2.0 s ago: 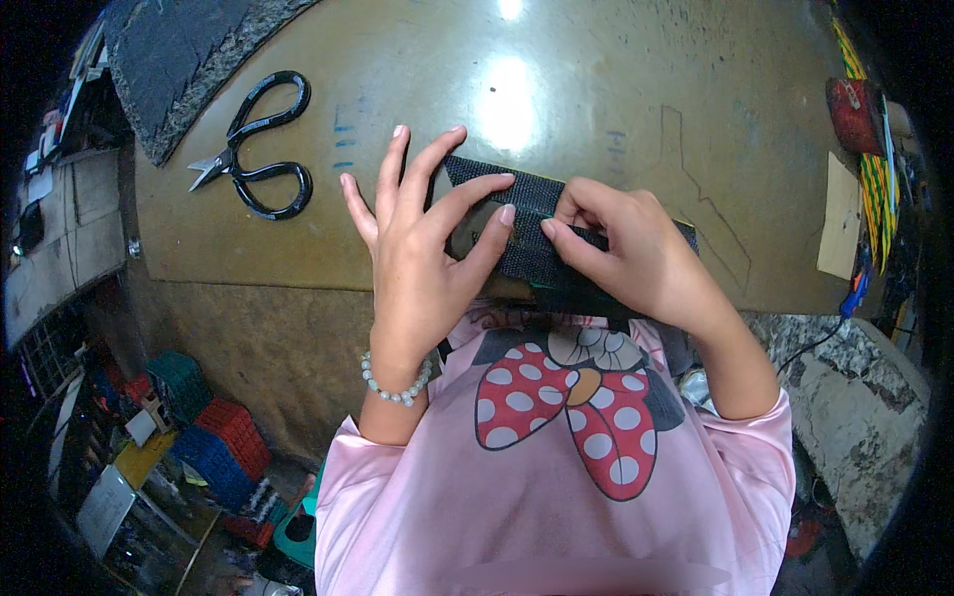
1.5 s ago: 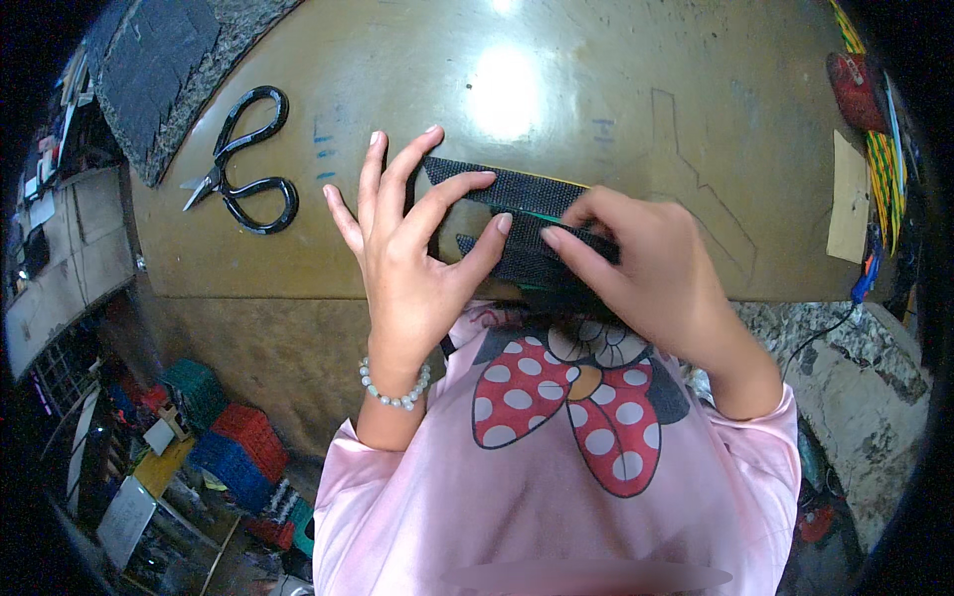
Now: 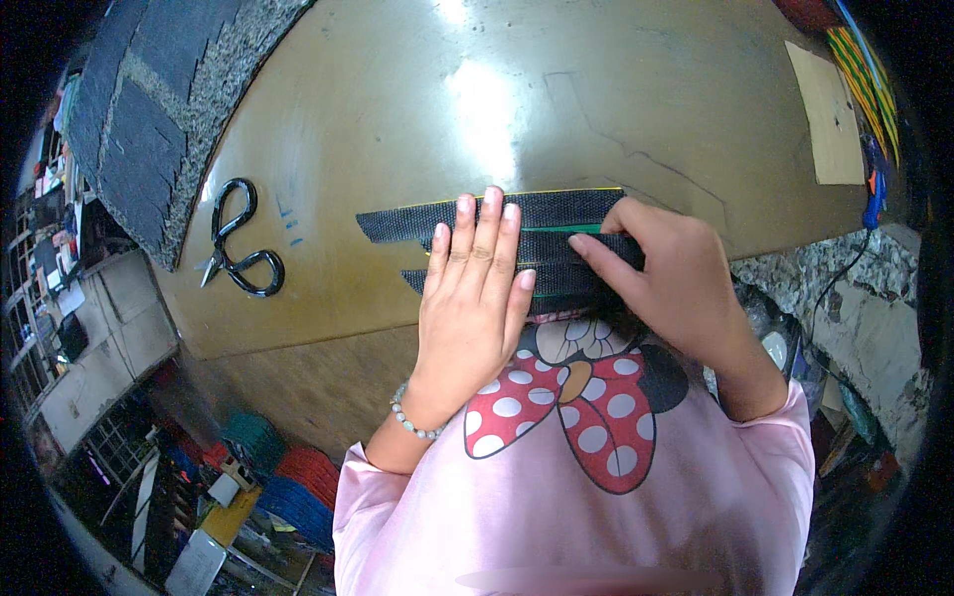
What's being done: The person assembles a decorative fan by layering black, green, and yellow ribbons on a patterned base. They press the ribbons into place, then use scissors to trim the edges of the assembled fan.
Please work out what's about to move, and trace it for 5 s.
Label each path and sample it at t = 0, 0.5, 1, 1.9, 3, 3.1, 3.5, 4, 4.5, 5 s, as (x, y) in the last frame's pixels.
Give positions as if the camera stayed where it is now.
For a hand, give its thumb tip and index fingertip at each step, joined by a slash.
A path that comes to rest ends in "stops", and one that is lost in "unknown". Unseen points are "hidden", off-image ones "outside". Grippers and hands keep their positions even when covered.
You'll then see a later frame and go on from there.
black woven strip: (534, 249) (547, 243) (563, 241) (567, 238) (576, 217) (583, 211) (562, 226) (572, 225) stops
left hand: (524, 277)/(509, 205) (530, 288)/(533, 227) (531, 277)/(558, 210) (528, 263)/(582, 223) (576, 226)/(578, 180) (574, 231)/(573, 201) (566, 238)/(567, 219) (569, 245)/(575, 223) (558, 252)/(589, 223) (563, 268)/(598, 221)
right hand: (579, 242)/(615, 235) (584, 234)/(611, 232) (587, 234)/(622, 227) (640, 233)/(664, 213) (653, 227)/(658, 187) (649, 223)/(659, 195) (619, 252)/(635, 237) (672, 209)/(686, 218) (670, 215)/(681, 221) (667, 224)/(679, 225)

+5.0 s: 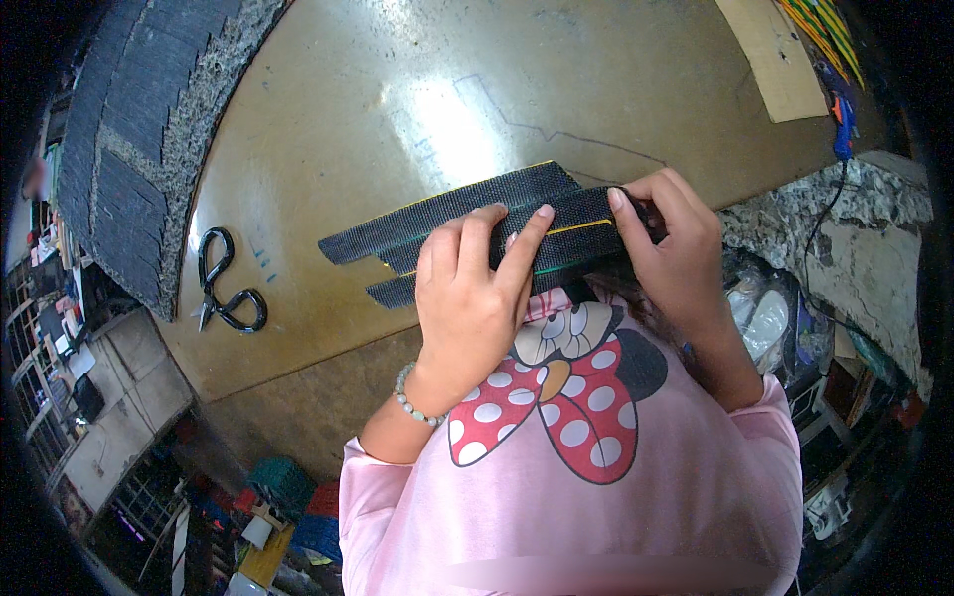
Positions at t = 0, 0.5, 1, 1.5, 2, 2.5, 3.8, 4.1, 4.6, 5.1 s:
green, yellow and red patterned sheet backed with black strips: (492, 238) (492, 238) (492, 238) (492, 238) (492, 231) (533, 269) (461, 129) (464, 154) (462, 165) (467, 184)
left hand: (518, 263)/(541, 210) (525, 270)/(539, 208) (526, 268)/(554, 207) (463, 241)/(466, 202) (496, 195)/(477, 153) (227, 267)/(175, 227) (545, 188)/(518, 113) (520, 85)/outside (541, 86)/(501, 77) (553, 107)/(536, 93)
right hand: (615, 199)/(630, 198) (616, 199)/(629, 200) (618, 201)/(624, 188) (572, 246)/(566, 203) (552, 193)/(534, 160) (671, 197)/(653, 142) (565, 44)/(550, 8) (546, 75)/(545, 62) (566, 77)/(567, 71) (585, 105)/(592, 93)

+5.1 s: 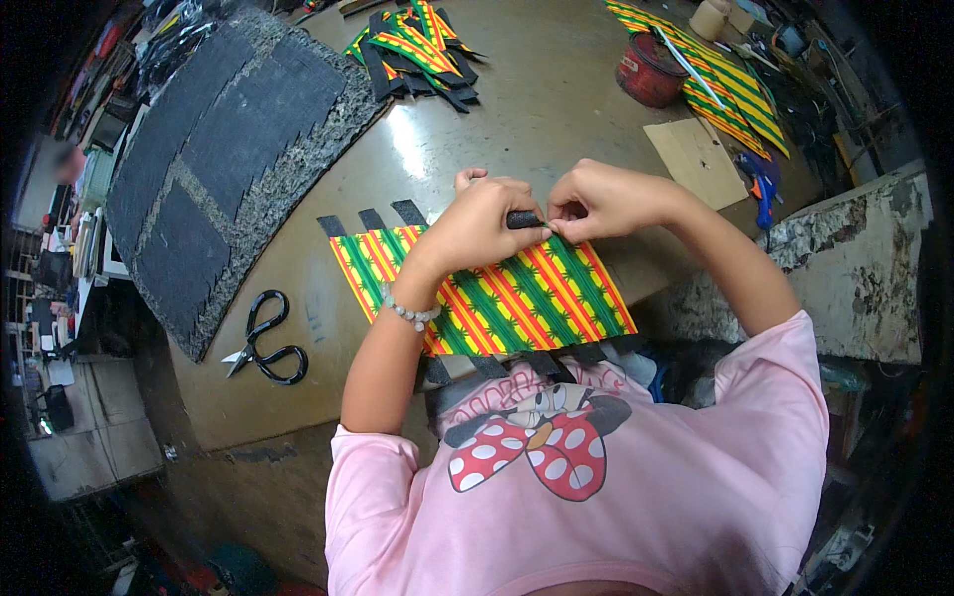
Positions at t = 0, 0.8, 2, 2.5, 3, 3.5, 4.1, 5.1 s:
black-handled scissors: (264, 344) (264, 344) (245, 378) (582, 285) (675, 358) (644, 401) (626, 403) (620, 383)
green, yellow and red patterned sheet backed with black strips: (484, 288) (484, 287) (491, 271) (491, 271) (474, 270) (513, 276) (519, 280) (521, 288)
left hand: (541, 237)/(530, 228) (527, 229)/(519, 213) (258, 382)/(211, 357) (571, 385)/(578, 385) (577, 345)/(584, 287) (570, 349)/(582, 321) (570, 340)/(583, 315) (571, 338)/(582, 319)
right hand: (561, 234)/(566, 226) (562, 253)/(550, 241) (642, 283)/(622, 280) (606, 363)/(521, 331) (690, 360)/(636, 365) (627, 418)/(626, 398) (607, 416)/(611, 407) (604, 397)/(609, 384)

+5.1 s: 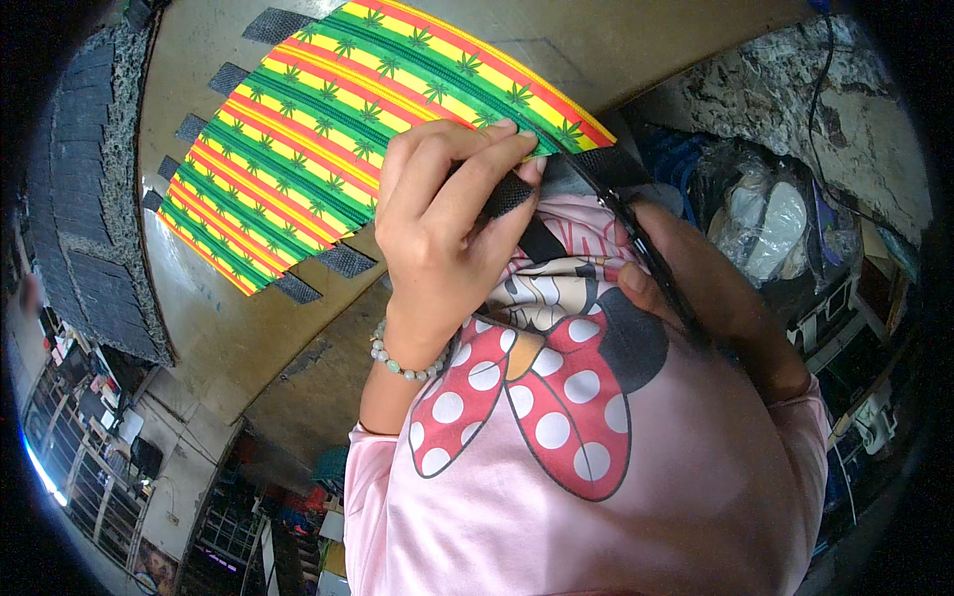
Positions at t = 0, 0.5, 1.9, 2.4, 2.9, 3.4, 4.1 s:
black-handled scissors: (634, 232) (636, 224) (638, 218) (640, 218) (607, 230) stops
green, yellow and red patterned sheet backed with black strips: (358, 131) (351, 130) (347, 133) (343, 134) (341, 143) stops
left hand: (521, 173)/(525, 140) (531, 167)/(532, 137) (525, 172)/(526, 131) (489, 199)/(479, 159) (487, 201)/(494, 169) stops
right hand: (602, 279)/(616, 230) (605, 273)/(609, 219) (599, 255)/(613, 227) (603, 241)/(618, 233) (574, 269)/(593, 233) (564, 262)/(588, 227) (563, 261)/(562, 226)

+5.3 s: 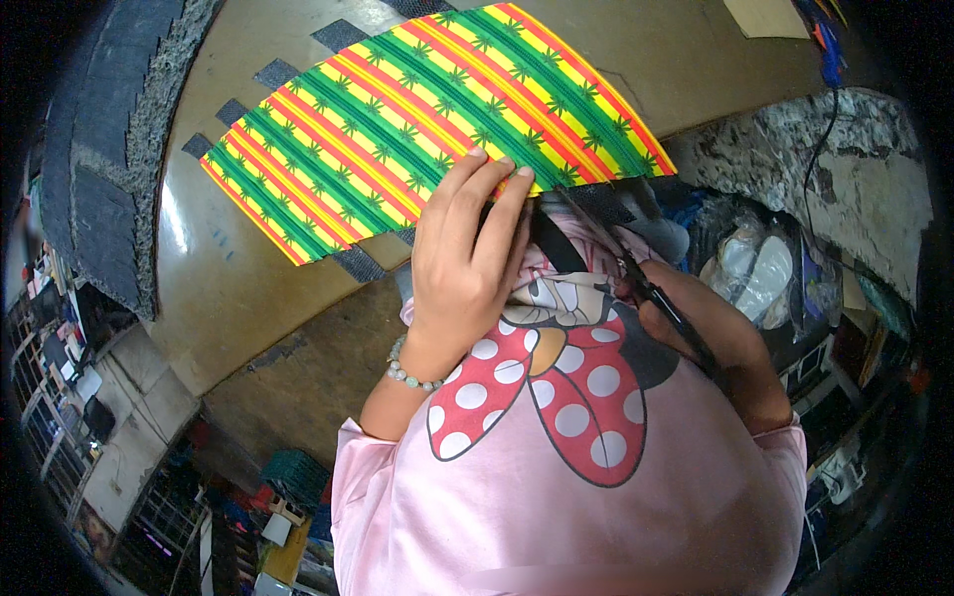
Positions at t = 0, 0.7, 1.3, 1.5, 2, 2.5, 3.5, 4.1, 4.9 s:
black-handled scissors: (641, 279) (618, 256) (615, 253) (615, 251) (610, 235) (606, 242) (584, 250) (585, 247) (608, 287)
green, yellow and red patterned sheet backed with black strips: (432, 124) (430, 121) (427, 116) (426, 118) hidden hidden (414, 116) (417, 114) (422, 114)
left hand: (522, 216)/(523, 171) (514, 223)/(522, 176) (493, 221)/(491, 171) (482, 223)/(484, 177) unknown
right hand: (626, 320)/(617, 283) (593, 267)/(590, 262) (581, 267)/(602, 276) (584, 264)/(600, 273) (590, 246)/(582, 256) (577, 246)/(593, 269) (561, 265)/(570, 264) (562, 253)/(554, 246) (615, 337)/(613, 320)

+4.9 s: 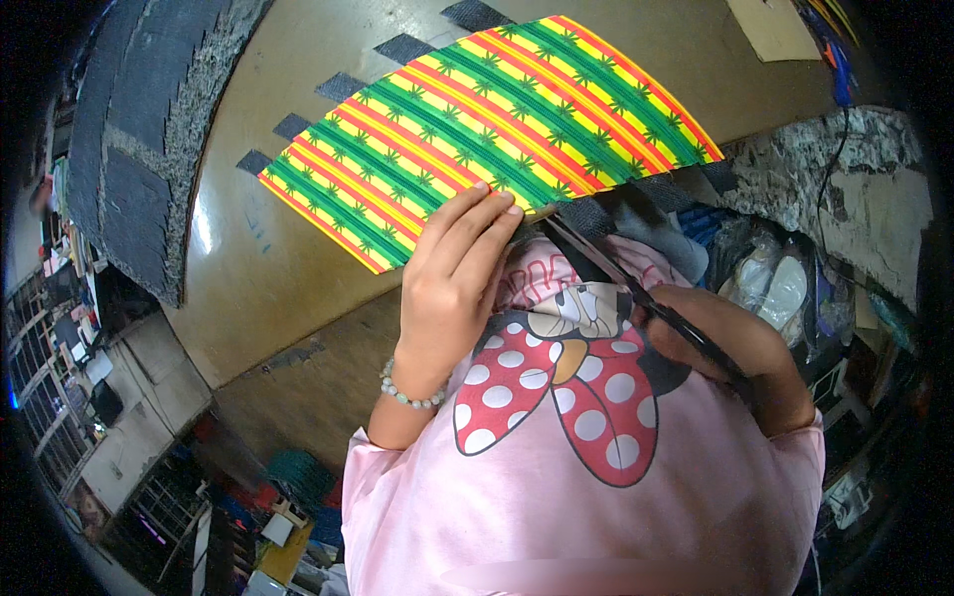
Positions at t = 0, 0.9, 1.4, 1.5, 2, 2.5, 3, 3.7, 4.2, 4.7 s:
black-handled scissors: (641, 297) (618, 247) (621, 246) (619, 245) (616, 251) (619, 249) (648, 270) (619, 265) stops
green, yellow and red patterned sheet backed with black strips: (481, 130) (501, 127) (507, 125) (508, 126) (508, 128) (508, 127) (504, 134) (510, 128) stops
left hand: (495, 248)/(512, 204) (516, 237)/(533, 203) (518, 235)/(532, 204) (517, 236)/(532, 205) (516, 238)/(533, 205) (512, 243)/(518, 209) (509, 243)/(511, 210) (530, 237)/(545, 207) (531, 236)/(546, 207) (519, 245)/(516, 210)
right hand: (648, 339)/(642, 328) (616, 256)/(609, 285) (625, 242)/(624, 295) (619, 248)/(615, 288) (604, 257)/(600, 265) (610, 261)/(598, 268) (626, 293)/(621, 278) (599, 284)/(601, 263) (596, 283)/(601, 269) (590, 279)/(604, 277)

